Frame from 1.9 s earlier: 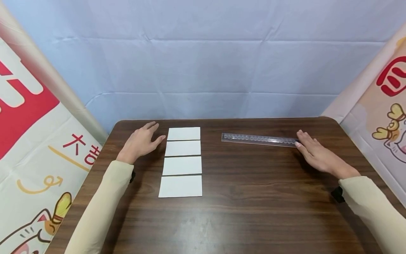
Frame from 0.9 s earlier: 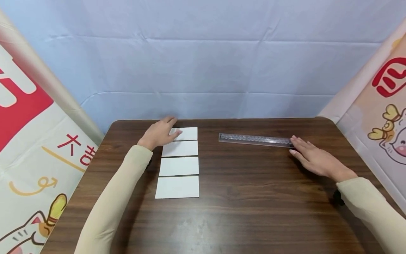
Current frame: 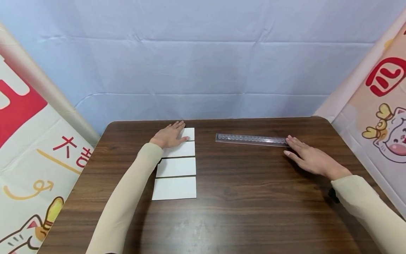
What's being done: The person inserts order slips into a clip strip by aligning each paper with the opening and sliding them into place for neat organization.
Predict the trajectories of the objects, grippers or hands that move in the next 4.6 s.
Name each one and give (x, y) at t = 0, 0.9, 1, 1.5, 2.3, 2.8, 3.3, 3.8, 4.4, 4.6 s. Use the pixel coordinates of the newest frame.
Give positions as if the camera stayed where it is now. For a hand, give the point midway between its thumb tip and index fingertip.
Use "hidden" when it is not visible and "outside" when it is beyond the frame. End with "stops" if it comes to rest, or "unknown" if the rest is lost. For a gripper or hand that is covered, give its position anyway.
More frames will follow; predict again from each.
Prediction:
white paper order slip: (180, 135) (180, 134) (181, 134) (185, 132) (193, 131) (198, 137) (201, 141) (203, 146) (205, 150) (206, 150)
left hand: (192, 130) (192, 131) (191, 131) (191, 125) (195, 123) (199, 128) (199, 135) (201, 140) (204, 143) (205, 144)

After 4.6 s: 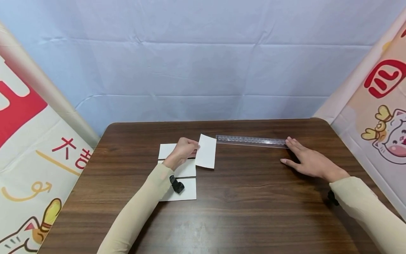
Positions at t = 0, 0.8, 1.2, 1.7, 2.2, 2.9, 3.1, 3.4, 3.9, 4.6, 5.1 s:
white paper order slip: (206, 151) (208, 151) (209, 151) (213, 151) (214, 150) (217, 152) (218, 152) (219, 152) (222, 152) (226, 152) (228, 152)
left hand: (205, 145) (206, 145) (208, 145) (210, 145) (211, 144) (215, 145) (216, 145) (217, 145) (220, 145) (223, 146) (226, 146)

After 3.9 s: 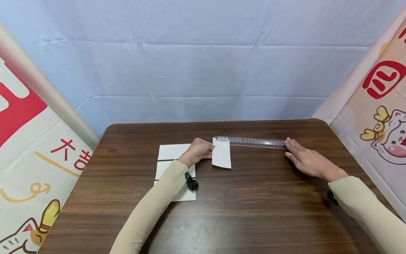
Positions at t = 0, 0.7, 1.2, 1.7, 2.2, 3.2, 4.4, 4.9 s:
white paper order slip: (221, 152) (225, 153) (228, 153) (230, 153) (233, 153) (238, 154) (245, 154) (249, 153)
left hand: (220, 146) (223, 147) (225, 147) (228, 147) (231, 148) (235, 149) (243, 149) (247, 149)

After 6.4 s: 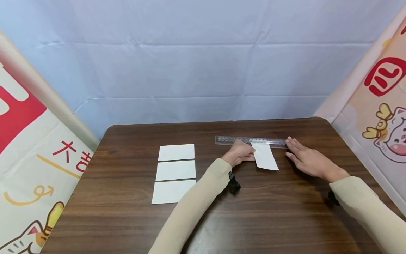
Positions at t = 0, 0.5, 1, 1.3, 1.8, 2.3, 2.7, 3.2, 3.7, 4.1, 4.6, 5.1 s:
white paper order slip: (264, 155) (267, 154) (271, 155) (274, 155) (276, 156) (279, 156) (282, 156) (284, 157) stops
left hand: (261, 151) (264, 150) (267, 150) (268, 150) (270, 150) (273, 150) (276, 150) (278, 151) (281, 151) stops

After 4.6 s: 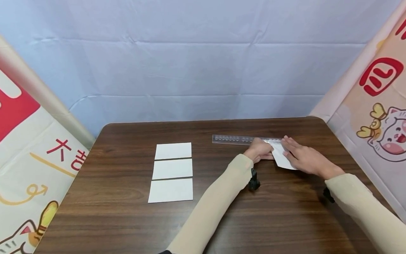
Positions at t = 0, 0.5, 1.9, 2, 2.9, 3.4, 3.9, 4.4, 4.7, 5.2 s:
left hand: (278, 150) (279, 149) (254, 136) (250, 135) (216, 129) (197, 137) (189, 143) stops

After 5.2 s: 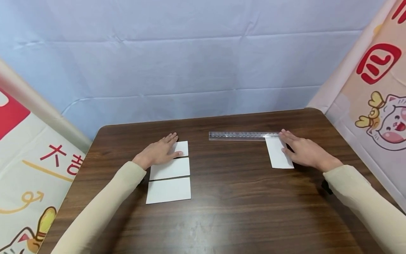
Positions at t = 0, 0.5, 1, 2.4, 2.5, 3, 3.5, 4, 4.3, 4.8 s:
white paper order slip: (171, 150) (171, 150) (171, 150) (170, 149) (170, 149) (171, 149) (173, 146) (178, 140) (182, 138) (187, 137)

